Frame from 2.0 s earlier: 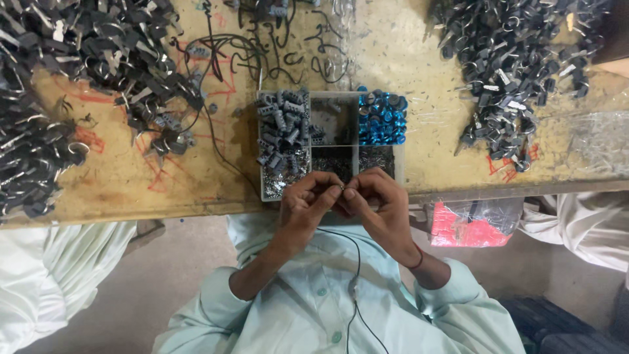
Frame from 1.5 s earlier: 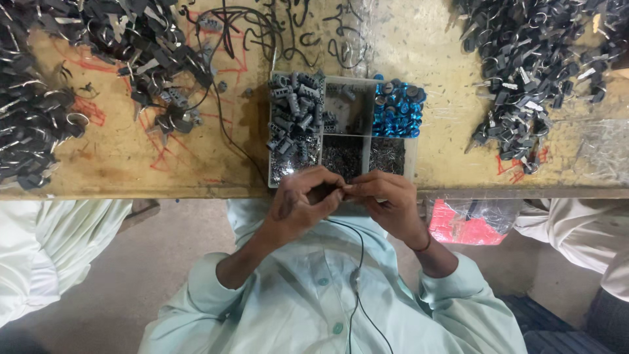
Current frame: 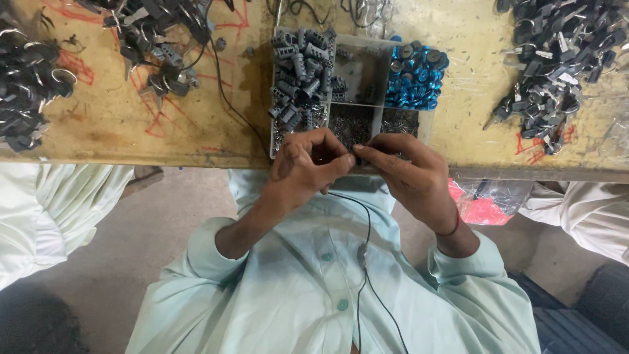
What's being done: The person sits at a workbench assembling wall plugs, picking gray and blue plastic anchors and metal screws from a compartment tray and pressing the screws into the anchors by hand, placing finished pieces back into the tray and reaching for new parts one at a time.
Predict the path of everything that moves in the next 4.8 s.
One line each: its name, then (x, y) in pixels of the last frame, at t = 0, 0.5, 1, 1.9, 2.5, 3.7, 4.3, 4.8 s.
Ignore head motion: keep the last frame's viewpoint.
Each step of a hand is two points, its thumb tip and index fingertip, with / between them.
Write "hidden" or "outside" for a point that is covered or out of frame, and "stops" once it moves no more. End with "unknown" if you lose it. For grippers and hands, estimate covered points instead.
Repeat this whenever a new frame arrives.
gray cylindrical plug: (353, 157) (362, 172) (365, 161) (361, 182) (358, 184) (352, 179) (351, 199) (350, 219)
shiny blue cap: hidden hidden (410, 127) (364, 182) (364, 187) (359, 180) (359, 202) (358, 224)
bunch of black-headed keys: hidden hidden hidden hidden hidden (477, 76) (477, 64) (492, 91)
left hand: (353, 159)/(344, 161) (359, 180)/(359, 168) (358, 172)/(365, 164) (343, 193)/(347, 183) (350, 191)/(361, 174) (348, 187)/(357, 173) (243, 297)/(240, 283) (352, 226)/(364, 215)
right hand: (376, 164)/(363, 149) (405, 111)/(412, 99) (406, 138)/(412, 117) (365, 185)/(370, 165) (386, 179)/(381, 157) outside (470, 101)/(476, 80) (495, 100)/(505, 88)

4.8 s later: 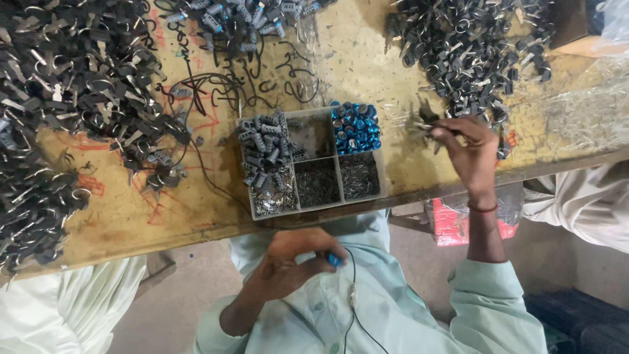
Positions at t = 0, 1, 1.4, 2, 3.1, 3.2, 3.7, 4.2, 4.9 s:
gray cylindrical plug: (325, 258) (329, 225) (343, 250) (433, 178) (403, 121) stops
shiny blue cap: (334, 261) (334, 226) (351, 250) (447, 178) (405, 128) stops
bunch of black-headed keys: (429, 124) (395, 228) (366, 247) (442, 200) (426, 138) stops
left hand: (336, 266)/(342, 253) (329, 235)/(336, 213) (351, 257)/(351, 240) (345, 233)/(331, 194) (280, 221)/(275, 204) (270, 211)/(269, 204) (275, 205)/(268, 205) (290, 211)/(294, 201) (319, 198)/(320, 188)
right hand: (435, 130)/(438, 119) (377, 220)/(378, 197) (373, 244)/(360, 218) (454, 163)/(457, 128) (311, 213)/(299, 202) (341, 246)/(318, 238) (334, 195)/(320, 182) (323, 192)/(325, 184) (332, 191)/(328, 198)

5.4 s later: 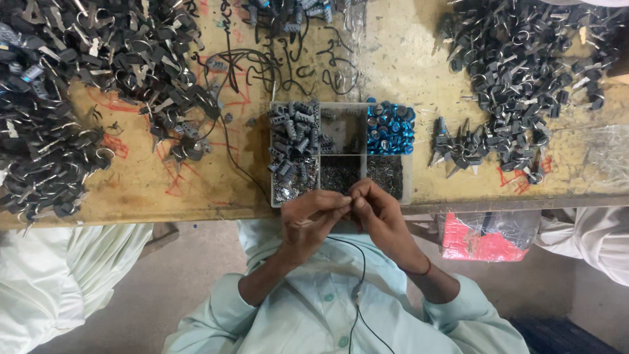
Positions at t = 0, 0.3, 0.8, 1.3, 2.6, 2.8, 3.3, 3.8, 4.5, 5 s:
left hand: (344, 207)/(345, 200) (343, 210)/(345, 203) (341, 217)/(343, 210) (306, 208)/(307, 203) (307, 197)/(311, 191) (299, 196)/(301, 191) (302, 204)/(304, 200) (277, 213)/(284, 207) (302, 214)/(305, 210) (306, 214)/(309, 210)
right hand: (357, 199)/(354, 206) (360, 201)/(349, 209) (350, 211)/(346, 217) (335, 213)/(339, 203) (333, 209)/(340, 195) (328, 216)/(336, 201) (326, 219)/(332, 205) (327, 222)/(325, 203) (311, 153)/(313, 147) (312, 145)/(313, 139)

